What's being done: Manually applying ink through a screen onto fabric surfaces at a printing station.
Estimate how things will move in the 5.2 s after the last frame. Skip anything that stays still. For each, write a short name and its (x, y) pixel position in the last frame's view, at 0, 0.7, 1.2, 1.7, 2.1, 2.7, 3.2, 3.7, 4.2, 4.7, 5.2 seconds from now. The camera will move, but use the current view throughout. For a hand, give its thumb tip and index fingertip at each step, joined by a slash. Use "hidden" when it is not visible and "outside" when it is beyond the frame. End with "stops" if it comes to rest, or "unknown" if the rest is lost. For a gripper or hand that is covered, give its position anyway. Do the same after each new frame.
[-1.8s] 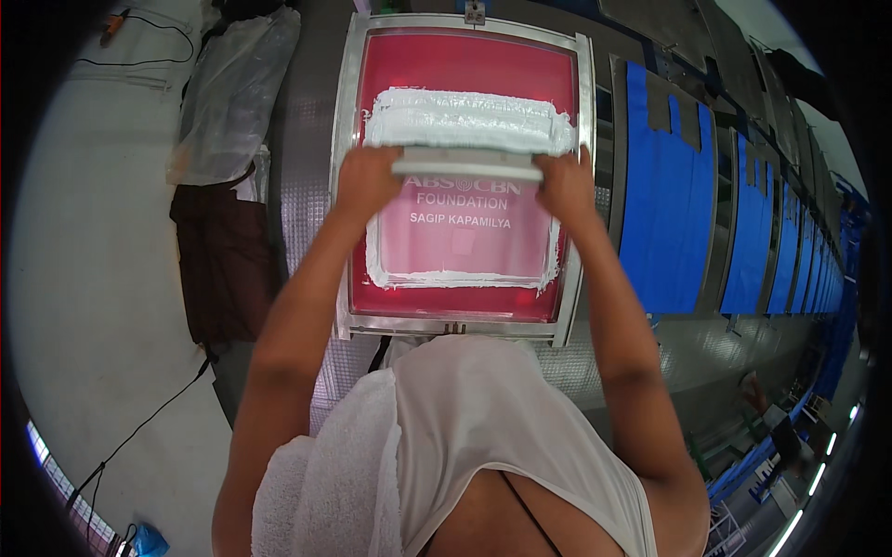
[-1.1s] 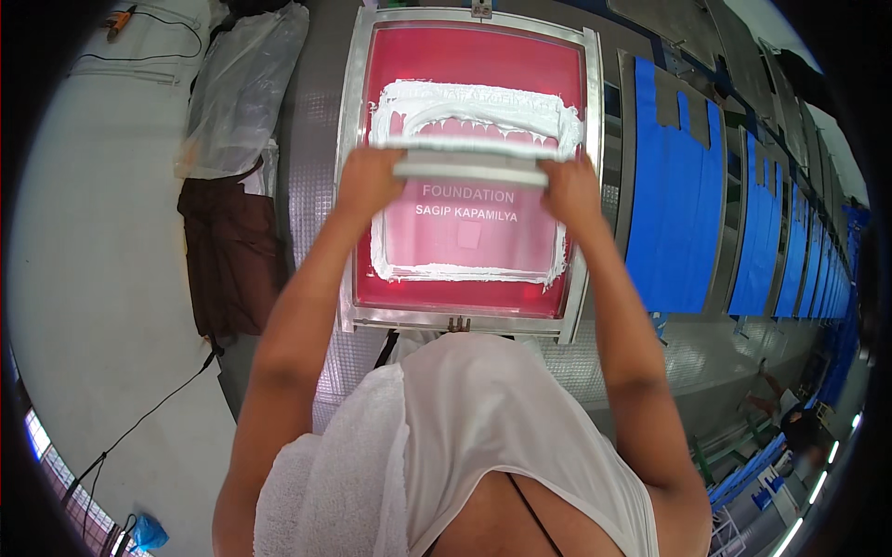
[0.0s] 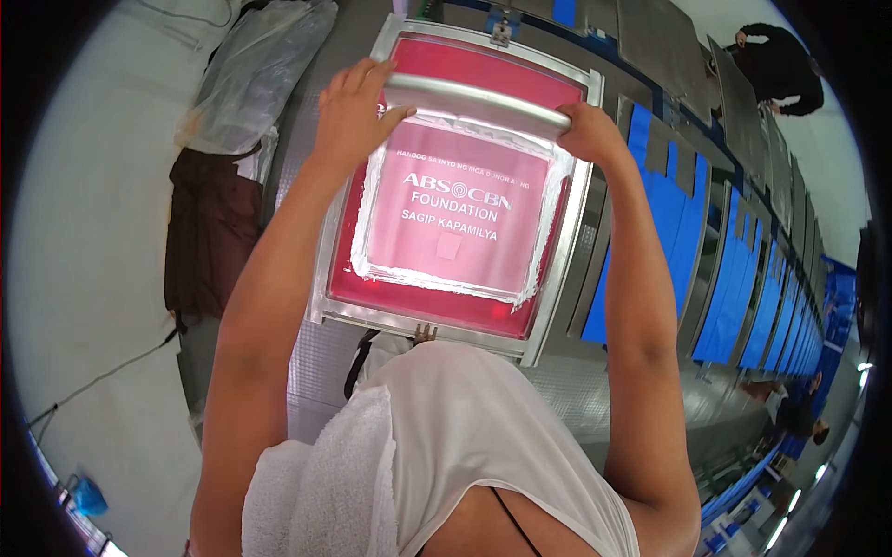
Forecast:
metal-handled squeegee: (474, 104) (467, 111) (440, 293) (451, 234) (530, 262) (641, 299) (644, 286) (638, 290) (641, 290) (624, 331) (660, 237)
red printing screen with aluminium frame: (459, 188) (462, 191) (468, 179) (461, 178) (530, 199) (639, 251) (637, 251) (635, 259) (638, 259) (638, 250) (638, 250)
left hand: (404, 123)/(396, 97) (440, 348)/(431, 364) (435, 333)/(421, 351) (315, 226)/(310, 217) (374, 243)/(362, 225) (543, 283)/(528, 266) (551, 277)/(535, 261) (549, 274)/(529, 258) (548, 270)/(528, 255) (598, 320)/(598, 293) (614, 238)/(628, 222)
right hand: (571, 136)/(554, 115) (535, 140)/(520, 115) (491, 317)/(488, 292) (519, 259)/(528, 250) (601, 294)/(604, 278) (682, 321)/(683, 308) (685, 313)/(686, 300) (680, 315)/(681, 304) (680, 314)/(683, 304) (670, 349)/(675, 336) (686, 267)/(685, 255)

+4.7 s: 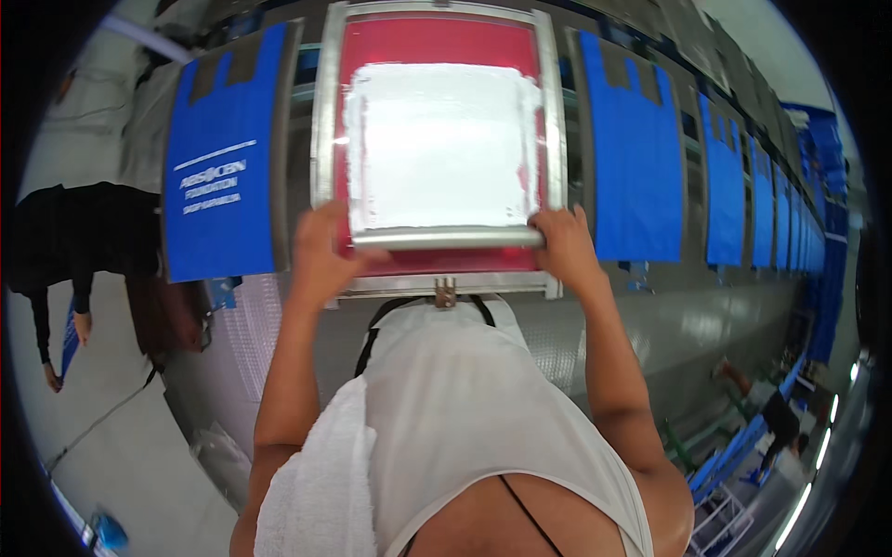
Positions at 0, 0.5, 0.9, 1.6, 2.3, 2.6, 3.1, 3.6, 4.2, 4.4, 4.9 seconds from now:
metal-handled squeegee: (447, 240) (439, 112) (450, 257) (440, 104) (442, 112) (444, 207) (443, 92) (432, 61) (432, 144) (451, 258) (457, 200)
left hand: (355, 232)/(338, 202) (366, 140)/(374, 116) (379, 277)/(380, 253) (376, 121)/(372, 107) (378, 129)/(375, 114) (371, 222)/(370, 198) (383, 104)/(377, 92) (429, 304)/(421, 309) (453, 307)/(451, 329) (450, 302)/(447, 323) (377, 253)/(365, 262)
right hand: (539, 246)/(536, 225) (516, 133)/(506, 119) (530, 266)/(517, 244) (513, 122)/(503, 107) (518, 131)/(504, 116) (533, 211)/(515, 193) (518, 108)/(503, 95) (518, 63)/(495, 51) (494, 155)/(467, 131) (489, 264)/(475, 250) (535, 215)/(535, 196)

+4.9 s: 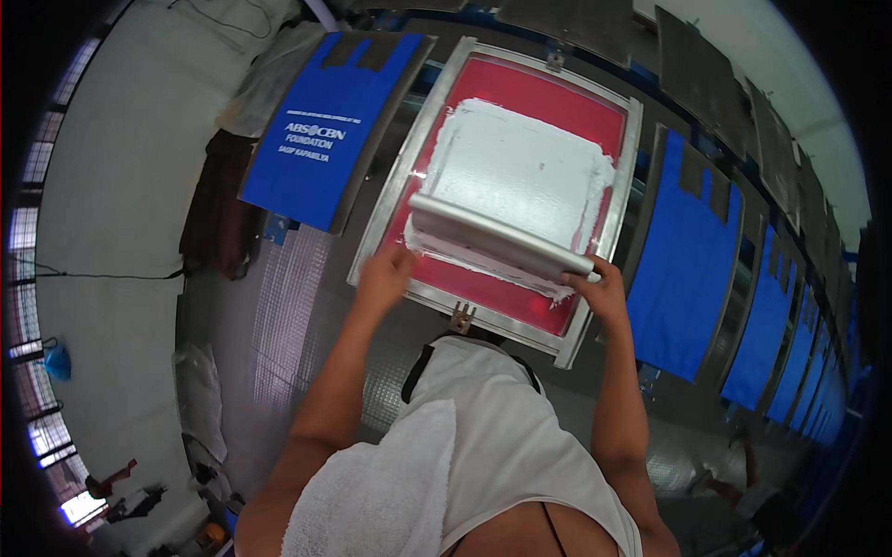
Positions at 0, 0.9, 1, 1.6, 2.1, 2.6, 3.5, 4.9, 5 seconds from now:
metal-handled squeegee: (500, 241) (509, 240) (509, 240) (512, 239) (505, 236) (512, 260) (498, 242) (500, 228) (514, 184)
left hand: (415, 258)/(402, 264) (392, 209)/(391, 202) (389, 207)/(389, 200) (395, 206)/(394, 200) (393, 201)/(392, 196) (405, 213)/(397, 198) (434, 237)/(445, 219) (441, 224)/(450, 211) (460, 178)/(464, 169)
right hand: (565, 277)/(571, 261) (574, 273)/(582, 259) (575, 270)/(583, 257) (575, 269)/(582, 257) (570, 272)/(578, 259) (578, 296)/(583, 280) (561, 277)/(557, 259) (557, 265)/(551, 247) (568, 216)/(563, 201)

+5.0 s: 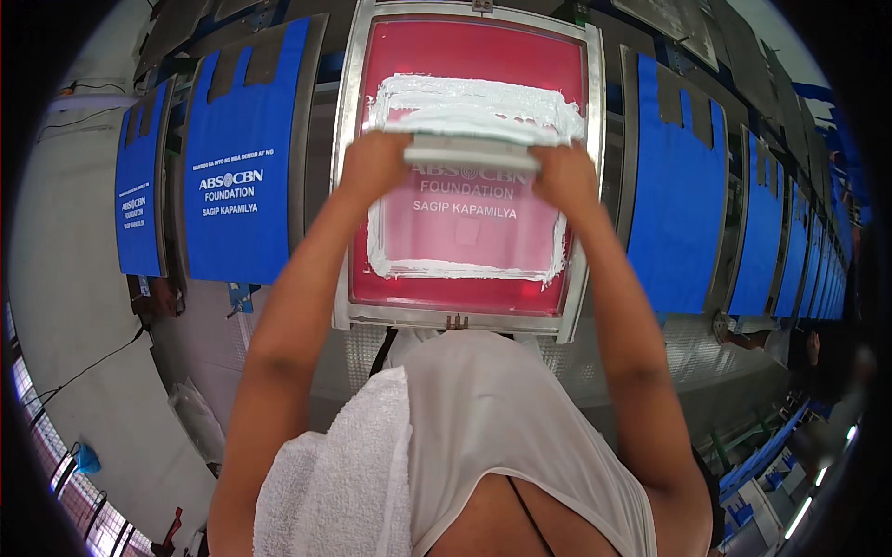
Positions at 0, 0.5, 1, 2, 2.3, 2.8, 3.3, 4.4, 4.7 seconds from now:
metal-handled squeegee: (471, 153) (466, 291) (473, 92) (454, 204) (469, 283) (461, 227) (480, 232) (668, 244) (666, 245)
red printing screen with aluminium frame: (470, 166) (470, 166) (470, 166) (465, 158) (470, 157) (463, 161) (476, 173) (655, 207) (653, 208)
left hand: (404, 164)/(405, 152) (398, 292)/(406, 272) (413, 104)/(401, 85) (464, 336)/(461, 352) (465, 325)/(459, 343) (443, 321)/(428, 335) (321, 229)/(316, 215) (583, 231)/(562, 214) (579, 234)/(556, 216)
right hand: (543, 175)/(533, 158) (538, 307)/(523, 281) (554, 110)/(536, 89) (522, 223)/(499, 194) (516, 301)/(503, 278) (542, 248)/(544, 232) (566, 249)/(566, 231) (713, 265)/(712, 253) (710, 268)/(710, 254)

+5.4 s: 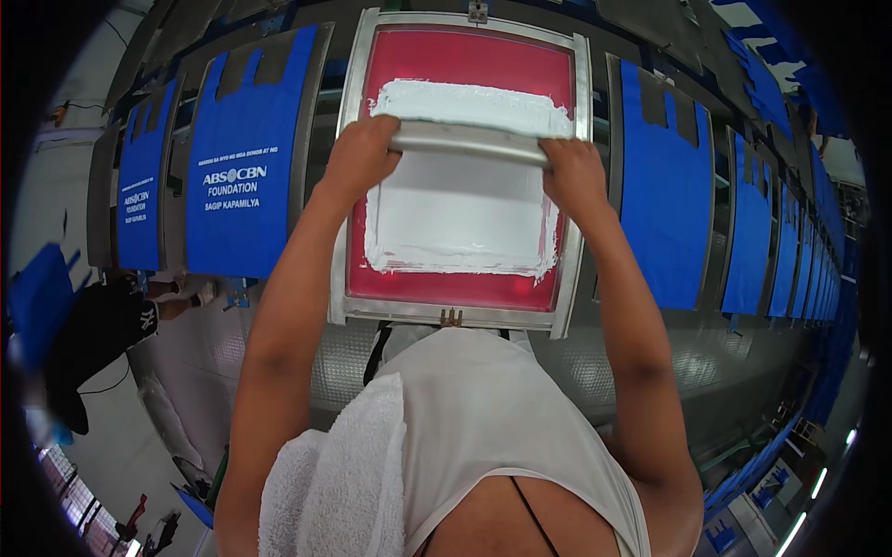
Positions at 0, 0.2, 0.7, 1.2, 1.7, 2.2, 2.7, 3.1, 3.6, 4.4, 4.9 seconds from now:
metal-handled squeegee: (467, 142) (464, 163) (465, 287) (468, 120) (466, 161) (461, 287) (472, 96) (462, 82) (458, 111) (457, 231) (493, 232)
red printing screen with aluminium frame: (466, 167) (466, 167) (466, 167) (466, 167) (466, 167) (466, 167) (466, 167) (464, 167) (464, 164) (463, 162) (485, 179)
left hand: (392, 155)/(399, 131) (395, 181)/(404, 154) (395, 307)/(400, 284) (405, 139)/(398, 120) (397, 180)/(400, 155) (385, 288)/(396, 268) (405, 101)/(395, 79) (451, 336)/(448, 346) (460, 338)/(456, 355) (429, 318)/(420, 326) (342, 236)/(331, 223)
right hand: (558, 171)/(547, 151) (538, 187)/(528, 172) (544, 308)/(533, 284) (551, 151)/(540, 136) (545, 190)/(533, 167) (538, 300)/(525, 276) (558, 109)/(538, 92) (543, 96)/(530, 77) (525, 142)/(504, 116) (537, 251)/(540, 225) (585, 246)/(586, 230)

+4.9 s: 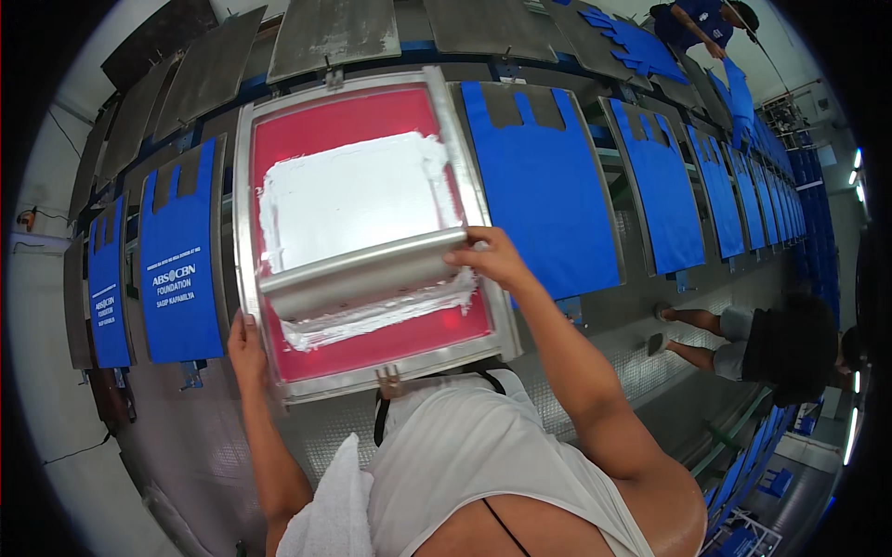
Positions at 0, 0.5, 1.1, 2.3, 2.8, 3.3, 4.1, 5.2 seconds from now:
metal-handled squeegee: (365, 274) (561, 247) (551, 234) (550, 177) (577, 288) (550, 210) (538, 166) (525, 129)
red printing screen with aluminium frame: (362, 233) (539, 209) (535, 209) (541, 201) stops
left hand: (253, 311)/(248, 303) (452, 272)/(434, 265) (449, 253)/(431, 250) (500, 198)/(502, 177) (526, 313)/(528, 293) (503, 228)/(503, 213) (500, 179)/(491, 167) (526, 198)/(513, 190)
right hand: (455, 258)/(456, 244) (624, 248)/(621, 234) (613, 234)/(610, 222) (601, 192)/(593, 178) (627, 282)/(616, 268) (602, 215)/(589, 202) (591, 177)/(580, 168) (593, 135)/(574, 126)

